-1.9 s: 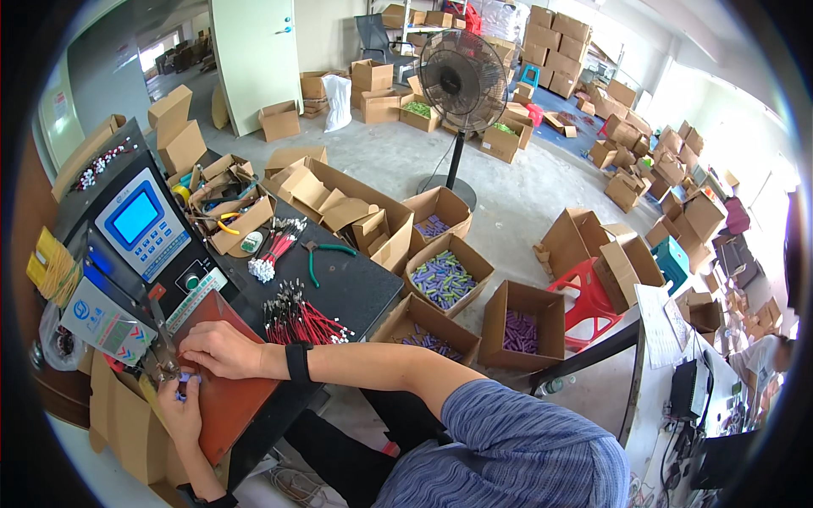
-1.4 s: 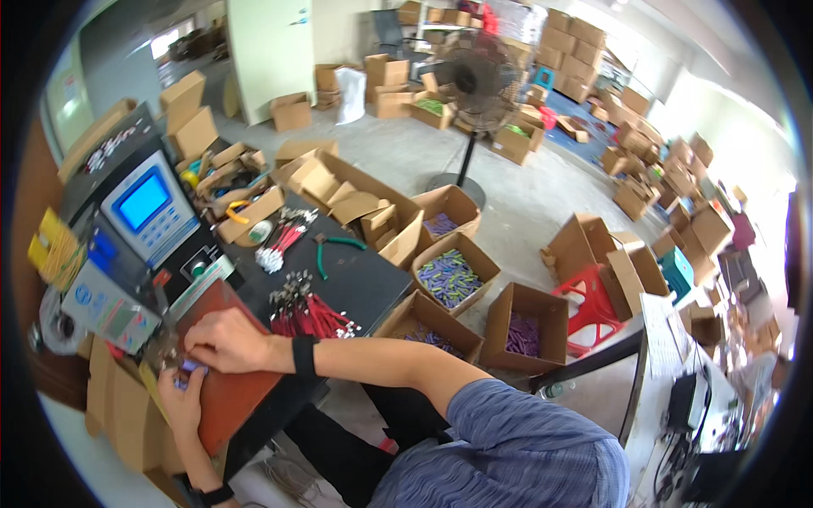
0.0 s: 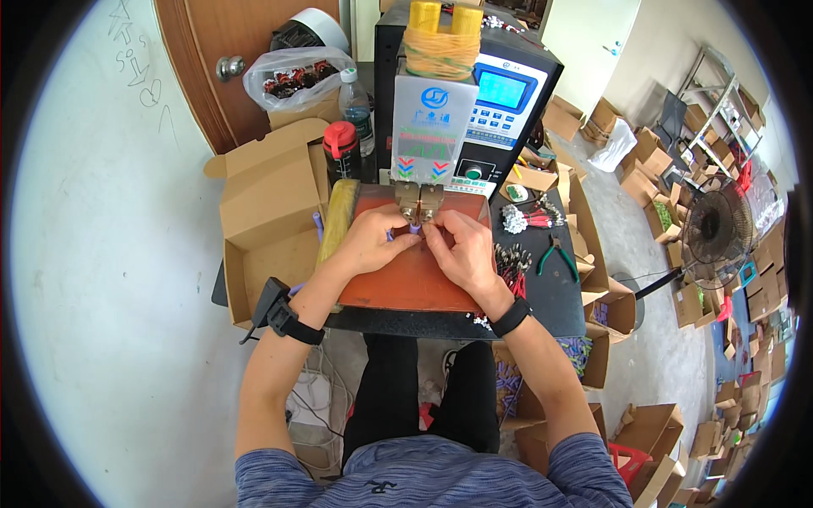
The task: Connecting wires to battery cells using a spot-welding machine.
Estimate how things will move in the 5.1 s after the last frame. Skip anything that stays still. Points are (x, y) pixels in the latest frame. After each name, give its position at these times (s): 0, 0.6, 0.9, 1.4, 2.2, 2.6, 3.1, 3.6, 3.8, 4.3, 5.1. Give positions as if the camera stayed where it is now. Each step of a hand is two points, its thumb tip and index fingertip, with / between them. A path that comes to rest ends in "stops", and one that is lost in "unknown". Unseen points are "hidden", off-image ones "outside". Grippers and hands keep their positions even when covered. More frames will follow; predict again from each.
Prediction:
purple battery cell: (415, 229) (439, 233) (537, 312) hidden hidden hidden hidden hidden hidden hidden hidden
purple battery cell: (390, 235) (390, 233) (382, 235) (381, 224) (415, 229) (415, 226) (417, 228) (417, 227) (402, 228) (416, 227) (414, 227)
purple battery cell: hidden hidden hidden (369, 220) (395, 233) (390, 232) (393, 232) hidden hidden hidden hidden
red and black connector wire: (428, 222) (462, 224) (567, 304) hidden hidden hidden hidden hidden hidden hidden hidden
red and black connector wire: hidden hidden hidden hidden hidden (541, 237) (461, 227) (440, 218) (443, 219) (430, 221) (429, 222)
left hand: (414, 240)/(421, 223) (420, 243)/(411, 223) (413, 243)/(391, 233) (411, 231)/(388, 221) (427, 248)/(420, 229) (417, 241)/(415, 227) (418, 242)/(416, 231) (416, 236)/(420, 225) (408, 232)/(409, 222) (415, 238)/(416, 227) (417, 238)/(420, 223)
right hand: (428, 226)/(433, 223) (459, 232)/(457, 226) (553, 306)/(550, 305) (520, 300)/(527, 302) (536, 279)/(539, 276) (550, 244)/(549, 242) (468, 234)/(469, 234) (442, 220)/(443, 218) (440, 225)/(441, 221) (431, 228)/(432, 223) (430, 228)/(432, 222)

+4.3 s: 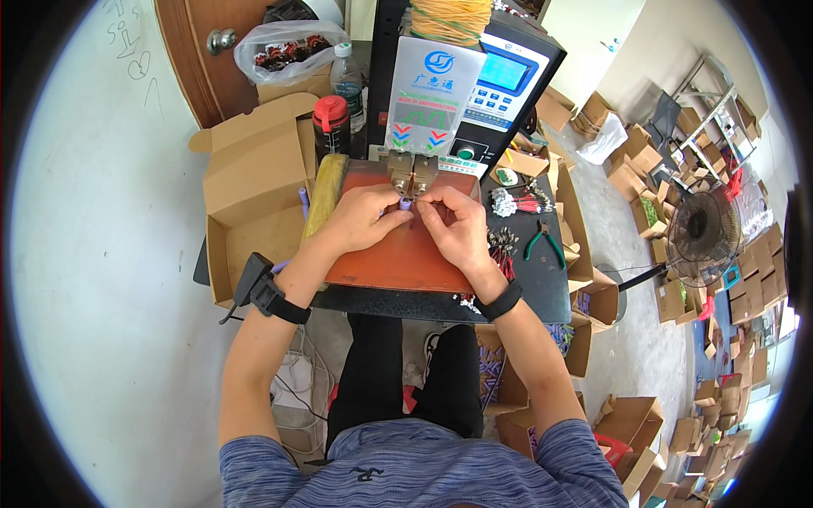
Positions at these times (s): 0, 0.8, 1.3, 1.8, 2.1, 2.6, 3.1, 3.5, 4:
purple battery cell: (405, 204) (404, 204) (397, 197) (404, 205) (404, 204) (405, 205) (540, 328) hidden hidden
red and black connector wire: (420, 199) (420, 200) (429, 197) (419, 200) (419, 201) (420, 201) (566, 316) hidden hidden
left hand: (405, 216)/(406, 204) (407, 216)/(410, 201) (399, 206)/(397, 193) (408, 216)/(406, 204) (408, 217)/(406, 204) (408, 216)/(410, 203) (383, 190)/(391, 185) (352, 199)/(362, 190) (356, 196)/(363, 182)
right hand: (422, 206)/(423, 201) (420, 206)/(423, 200) (432, 201)/(434, 197) (420, 205)/(422, 201) (420, 205)/(423, 203) (422, 206)/(426, 203) (556, 322)/(555, 321) (492, 268)/(500, 266) (491, 258)/(499, 262)

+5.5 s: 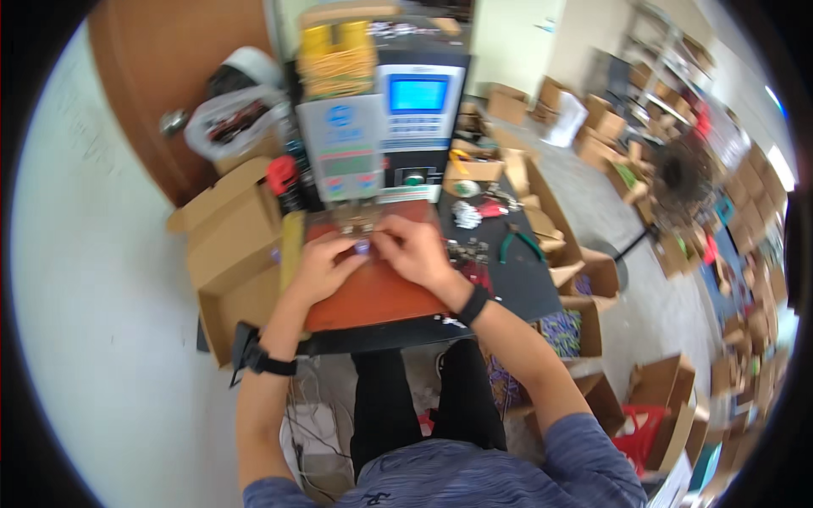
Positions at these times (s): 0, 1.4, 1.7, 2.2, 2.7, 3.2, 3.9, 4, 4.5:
left hand: (361, 260)/(361, 242) (366, 262)/(364, 246) (364, 261)/(362, 247) (364, 258)/(361, 247) (363, 260)/(361, 247) (351, 247)/(347, 233) (362, 257)/(359, 247) (362, 257)/(358, 247) (366, 263)/(361, 247)

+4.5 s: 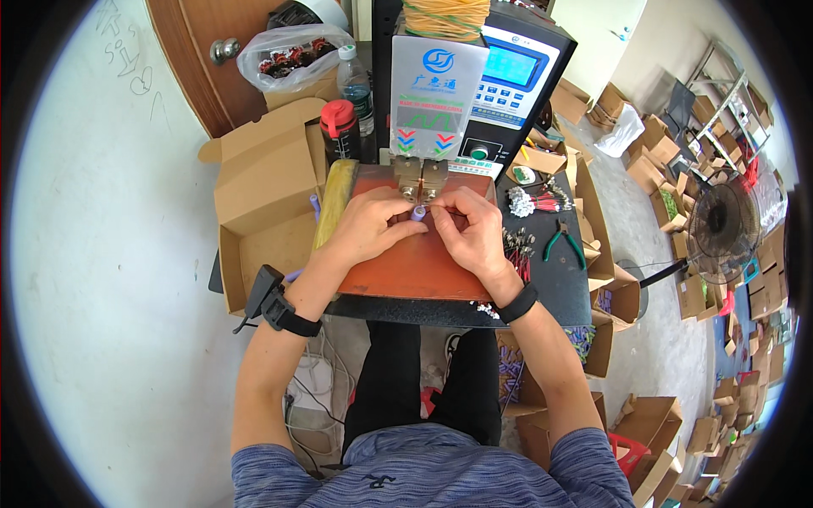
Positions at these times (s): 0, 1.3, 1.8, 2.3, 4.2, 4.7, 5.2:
purple battery cell: (418, 213) (414, 211) (416, 210) (428, 215) (491, 211) (492, 208) (485, 207)
red and black connector wire: (436, 206) (430, 205) (432, 204) (451, 202) (511, 198) (513, 194) (507, 194)
bunch of purple battery cells: hidden hidden hidden (298, 277) (298, 277) (315, 283) (291, 263)
left hand: (418, 228)/(416, 210) (421, 225)/(411, 215) (421, 225)/(410, 215) (298, 269)/(296, 255) (313, 291)/(307, 273) (324, 294)/(325, 267) (317, 275)/(316, 261)
right hand: (438, 209)/(438, 205) (431, 209)/(434, 207) (431, 210)/(434, 208) (450, 205)/(454, 210) (508, 205)/(506, 194) (510, 204)/(507, 196) (499, 199)/(497, 192)

